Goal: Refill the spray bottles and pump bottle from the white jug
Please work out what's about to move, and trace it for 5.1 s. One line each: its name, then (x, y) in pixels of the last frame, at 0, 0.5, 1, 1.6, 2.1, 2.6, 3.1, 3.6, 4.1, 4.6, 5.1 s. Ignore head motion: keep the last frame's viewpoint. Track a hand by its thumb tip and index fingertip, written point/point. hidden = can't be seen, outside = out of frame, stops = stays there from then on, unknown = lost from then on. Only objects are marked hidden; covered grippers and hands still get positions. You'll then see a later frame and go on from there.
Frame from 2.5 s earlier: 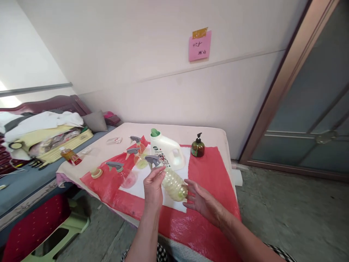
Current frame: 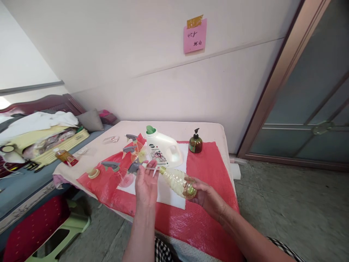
yellow ribbed spray bottle: (179, 183) (182, 176) (179, 190) (164, 183) (155, 180) stops
grey spray head with long tube: (135, 168) (140, 167) (156, 167) (111, 171) stops
white jug with green spout: (163, 148) (163, 148) (163, 148) (163, 148) (163, 148) (163, 149) (191, 145) (204, 152) stops
left hand: (140, 164)/(147, 163) (145, 167)/(150, 167) (159, 167)/(164, 169) (115, 171)/(122, 171) (112, 170)/(119, 169) (113, 169)/(119, 168) (112, 170)/(119, 170) (113, 170)/(120, 169) stops
right hand: (193, 184)/(185, 178) (195, 185)/(189, 174) (183, 198)/(179, 180) (162, 191)/(167, 177) (165, 173)/(170, 164) (158, 147)/(165, 140) (173, 158)/(180, 131) (186, 162)/(180, 143) (185, 160)/(178, 144) (184, 160)/(175, 146) (183, 160)/(177, 147)

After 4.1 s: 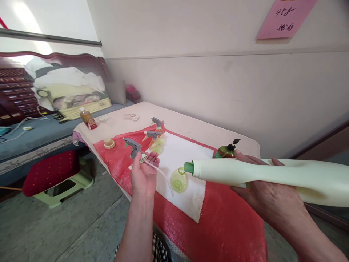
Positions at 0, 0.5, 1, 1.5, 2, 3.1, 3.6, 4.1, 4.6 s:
right hand: (235, 176)/(235, 153) (234, 176)/(230, 154) (234, 176)/(230, 156) (236, 175)/(233, 155) (237, 175)/(233, 154) (237, 174)/(234, 155) (240, 174)/(234, 156) (241, 174)/(236, 155) (241, 175)/(232, 159)

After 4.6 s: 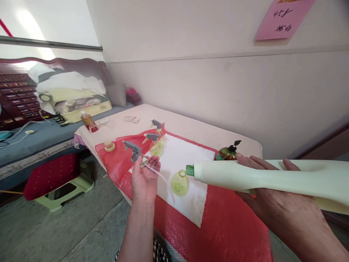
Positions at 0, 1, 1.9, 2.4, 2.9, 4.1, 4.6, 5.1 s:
white jug with green spout: (271, 180) (270, 179) (270, 179) (273, 180) (271, 180) (273, 180) (270, 180) (221, 159)

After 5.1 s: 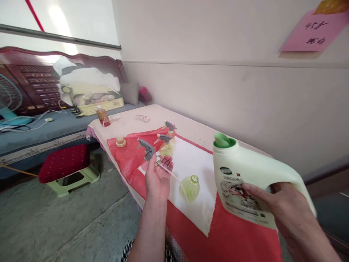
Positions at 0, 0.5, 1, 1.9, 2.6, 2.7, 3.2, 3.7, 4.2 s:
yellow ribbed spray bottle: (190, 188) (190, 188) (189, 188) (222, 207) (249, 231) (245, 232) (225, 209) stops
grey spray head with long tube: (149, 151) (147, 153) (156, 153) (198, 164) (212, 171) (208, 170) (190, 165) stops
white jug with green spout: (238, 169) (212, 156) stops
left hand: (155, 155)/(160, 158) (154, 153)/(159, 156) (168, 154)/(170, 154) (210, 171)/(212, 172) (220, 175)/(223, 180) (217, 174)/(219, 180) (202, 167)/(201, 170) stops

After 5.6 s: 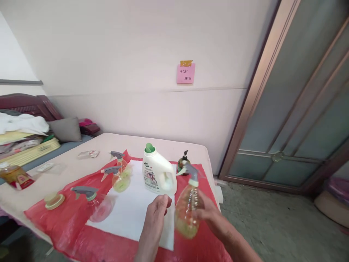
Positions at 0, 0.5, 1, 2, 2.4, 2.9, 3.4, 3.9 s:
yellow ribbed spray bottle: (188, 211) (197, 168) stops
grey spray head with long tube: (189, 171) (199, 153) stops
pink spray bottle: (100, 207) (100, 207) (100, 207) (102, 208) (169, 206) (166, 212) (165, 217) (165, 220)
grey spray head with green collar: (86, 192) (86, 192) (86, 192) (84, 193) (141, 185) (135, 192) stops
left hand: (167, 196)/(174, 201) (159, 190)/(164, 196) (156, 192)/(159, 196) (101, 197)/(101, 191) (150, 201)/(148, 195) (143, 193)/(148, 191) stops
right hand: (192, 212)/(185, 193) (192, 167)/(200, 161) (188, 183)/(198, 171) (177, 214)/(178, 204) (184, 200)/(172, 201) (180, 207)/(169, 208) (182, 204)/(168, 209) (181, 206)/(166, 209)

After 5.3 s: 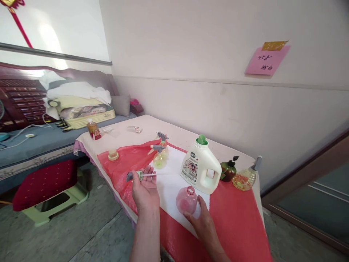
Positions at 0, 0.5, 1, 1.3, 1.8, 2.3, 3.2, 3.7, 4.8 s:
white jug with green spout: (200, 166) (201, 162) (247, 183) (274, 193) (276, 196) (271, 195) stops
grey spray head with green collar: (134, 176) (134, 173) (137, 173) (141, 172) (148, 170) stops
left hand: (134, 170)/(142, 170) (135, 168)/(144, 166) (139, 169)/(146, 168) (143, 168)/(150, 168) (152, 166)/(157, 169) (155, 167)/(158, 170) stops
right hand: (186, 210)/(192, 195) (201, 157)/(202, 159) (226, 179)/(236, 166) (241, 197)/(252, 168) (243, 198)/(241, 176) (246, 197)/(237, 176) stops

